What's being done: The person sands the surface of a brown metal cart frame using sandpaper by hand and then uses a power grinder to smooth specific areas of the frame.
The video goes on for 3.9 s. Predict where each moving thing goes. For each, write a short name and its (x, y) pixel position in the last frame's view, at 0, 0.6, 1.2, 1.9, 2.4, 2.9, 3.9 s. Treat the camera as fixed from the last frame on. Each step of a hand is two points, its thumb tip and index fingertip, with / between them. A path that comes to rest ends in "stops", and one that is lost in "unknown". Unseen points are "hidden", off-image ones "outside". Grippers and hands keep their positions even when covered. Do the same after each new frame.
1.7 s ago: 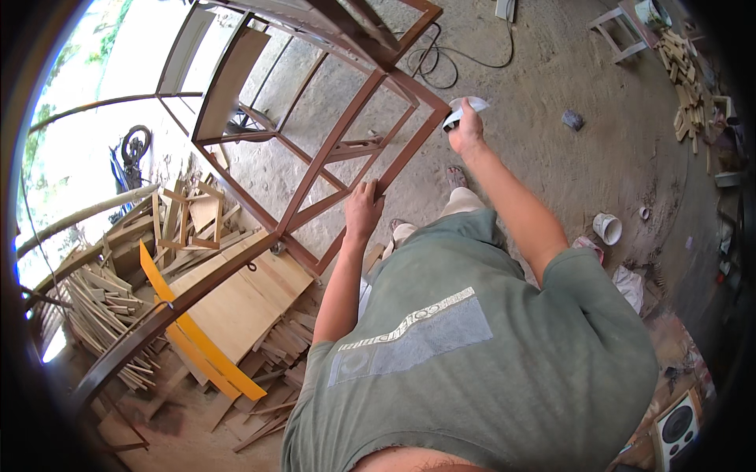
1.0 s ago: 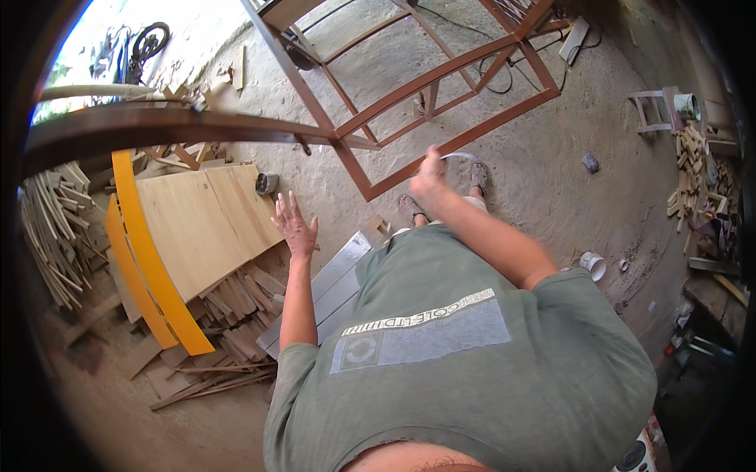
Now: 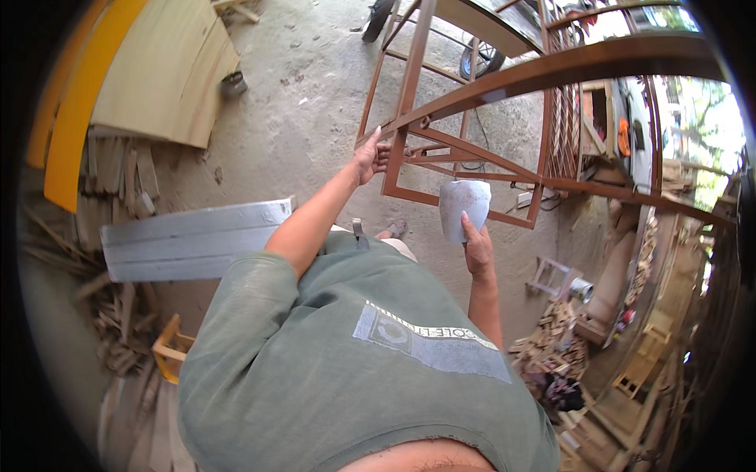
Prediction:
sheet of sandpaper: (464, 206) (370, 189) (394, 218) (440, 242) (374, 148) (441, 195) (557, 240)
left hand: (377, 127)/(396, 151) (340, 230)/(336, 237) (311, 197)/(318, 200) (378, 122)/(379, 129) (264, 178)/(261, 184) (358, 175)/(346, 173) (502, 222)/(500, 209)
right hand: (466, 215)/(462, 206) (386, 189)/(392, 186) (402, 225)/(411, 220) (452, 244)/(444, 233) (385, 161)/(369, 150) (440, 209)/(434, 194) (560, 244)/(556, 234)

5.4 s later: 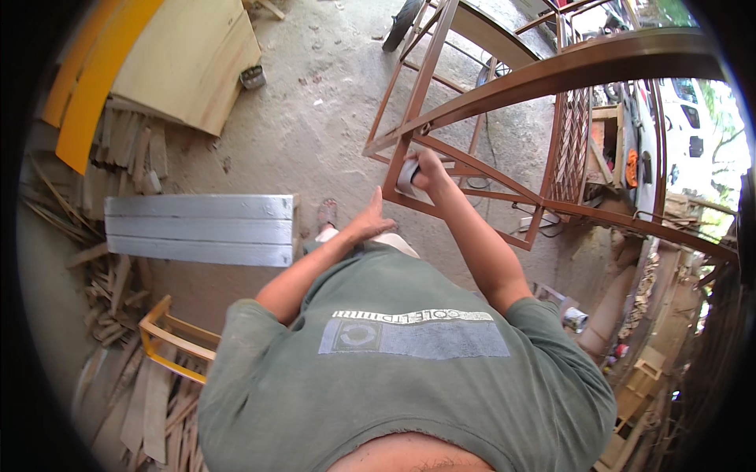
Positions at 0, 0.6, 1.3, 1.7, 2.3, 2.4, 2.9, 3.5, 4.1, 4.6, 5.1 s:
sheet of sandpaper: (409, 175) (430, 174) (463, 219) (496, 213) (517, 240) (524, 219) (525, 218) (518, 219) (458, 212) (430, 205) (559, 257)
left hand: (392, 223)/(376, 188) (385, 217)/(379, 194) (431, 223)/(423, 205) (495, 235)/(484, 225) (459, 207)/(447, 204) (460, 207)/(448, 204) (460, 207)/(448, 206) (459, 207)/(445, 210) (458, 206)/(460, 190) (440, 198)/(438, 175) (476, 246)/(463, 229)
right hand: (405, 156)/(405, 156) (441, 187)/(433, 177) (483, 230)/(477, 229) (511, 225)/(497, 215) (527, 238)/(524, 225) (527, 230)/(527, 216) (532, 231)/(527, 220) (527, 223)/(524, 210) (471, 230)/(467, 228) (434, 218)/(434, 221) (556, 271)/(555, 281)

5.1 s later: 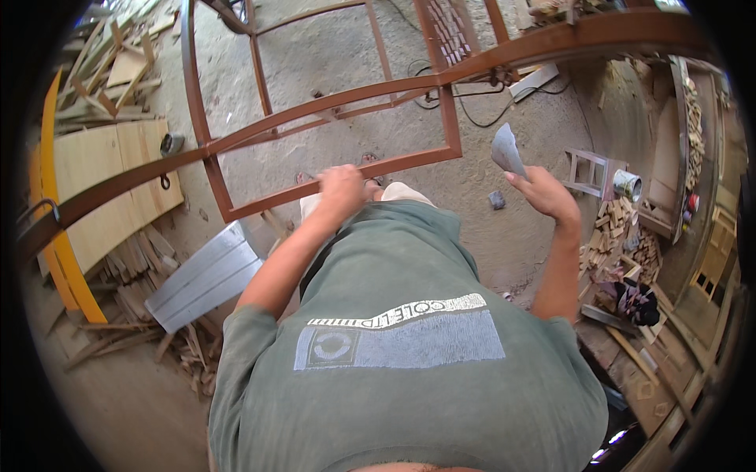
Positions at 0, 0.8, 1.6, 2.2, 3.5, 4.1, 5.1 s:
sheet of sandpaper: (508, 150) (445, 149) (376, 174) (439, 153) (432, 145) (298, 197) (238, 221)
left hand: (376, 191)/(349, 180) (318, 205)/(324, 174) (262, 237)/(235, 210) unknown
right hand: (507, 178)/(522, 189) (434, 170)/(460, 141) (395, 187)/(409, 155) (414, 170)/(435, 146) (412, 164)/(444, 144) (320, 208)/(314, 181) (260, 223)/(241, 202)

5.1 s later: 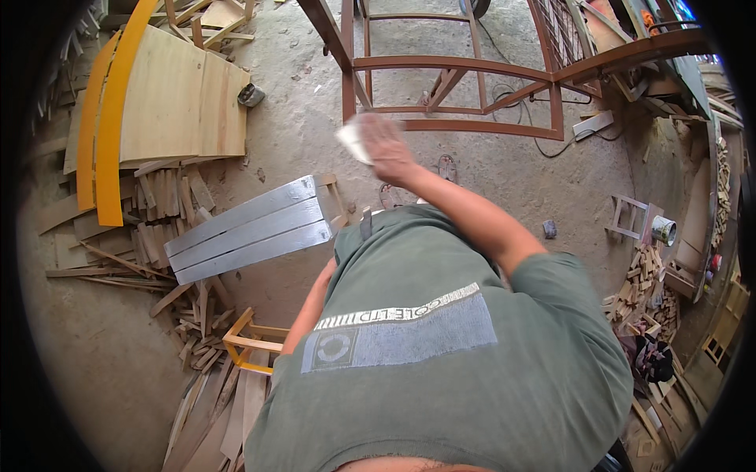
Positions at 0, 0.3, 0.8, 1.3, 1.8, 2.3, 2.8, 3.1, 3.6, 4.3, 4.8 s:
sheet of sandpaper: (353, 140) (457, 130) (531, 132) (561, 129) (596, 137) (544, 125) (485, 138) (357, 148) (340, 97) (503, 85) (518, 105)
left hand: (356, 245)/(366, 248) (321, 205)/(325, 215) (373, 123)/(378, 131) (338, 124)/(348, 131) (399, 130)/(373, 101) (388, 150)/(371, 115) (381, 188)/(354, 180) (373, 229)/(387, 228) (335, 211)/(359, 214) (351, 81)/(346, 69) (366, 43)/(364, 64)
right hand: (375, 151)/(365, 122) (452, 150)/(451, 117) (512, 144)/(531, 123) (540, 142)/(560, 125) (570, 144)/(590, 138) (539, 134)/(555, 113) (500, 148)/(487, 121) (386, 140)/(357, 126) (368, 108)/(336, 95) (487, 104)/(493, 107) (493, 106)/(510, 102)

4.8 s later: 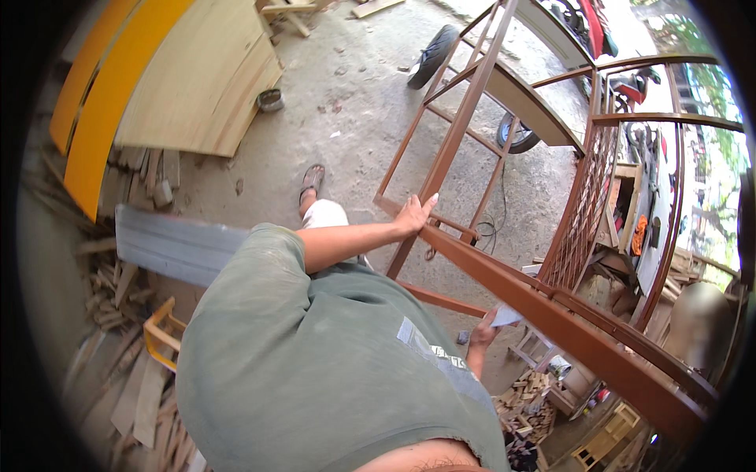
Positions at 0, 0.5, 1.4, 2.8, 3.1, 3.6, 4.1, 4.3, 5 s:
sheet of sandpaper: (507, 314) (433, 339) (426, 209) (405, 201) (364, 193) (374, 180) (385, 166) (400, 159) (405, 138)
left hand: (436, 197)/(415, 196) (482, 130)/(452, 137) (294, 158)/(289, 172) (486, 41)/(469, 61) (520, 47)/(495, 53) (527, 14)/(508, 3) (520, 41)/(500, 29) (500, 68)/(490, 79) (467, 87)/(477, 90)
right hand: (492, 310)/(502, 303) (428, 331)/(440, 337) (397, 210)/(410, 207) (391, 183)/(418, 202) (366, 157)/(379, 184) (384, 130)/(392, 155) (388, 124)/(391, 149) (388, 126)/(385, 150) (425, 126)/(413, 132)

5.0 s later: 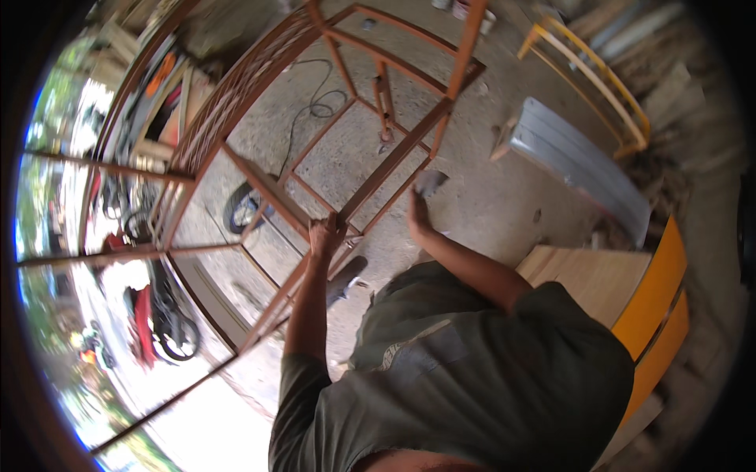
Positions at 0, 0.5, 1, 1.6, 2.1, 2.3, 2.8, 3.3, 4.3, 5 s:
sheet of sandpaper: (429, 182) (416, 148) (468, 97) (462, 81) (459, 78) (461, 79) (441, 195) (412, 194) (283, 289) (129, 402)
left hand: (346, 226)/(336, 221) (346, 227)/(331, 230) (343, 228)/(326, 232) (343, 226)/(326, 230) (339, 228)/(323, 233) (341, 227)/(325, 231) (354, 221)/(339, 220) (358, 247)/(339, 224) (354, 339)/(356, 336) (307, 418)/(305, 414)
right hand: (411, 186)/(413, 190) (402, 138)/(421, 138) (453, 96)/(442, 99) (451, 78)/(451, 83) (452, 81)/(451, 86) (442, 85)/(448, 87) (441, 208)/(447, 209) (422, 214)/(430, 209) (299, 301)/(299, 293) (151, 428)/(139, 410)

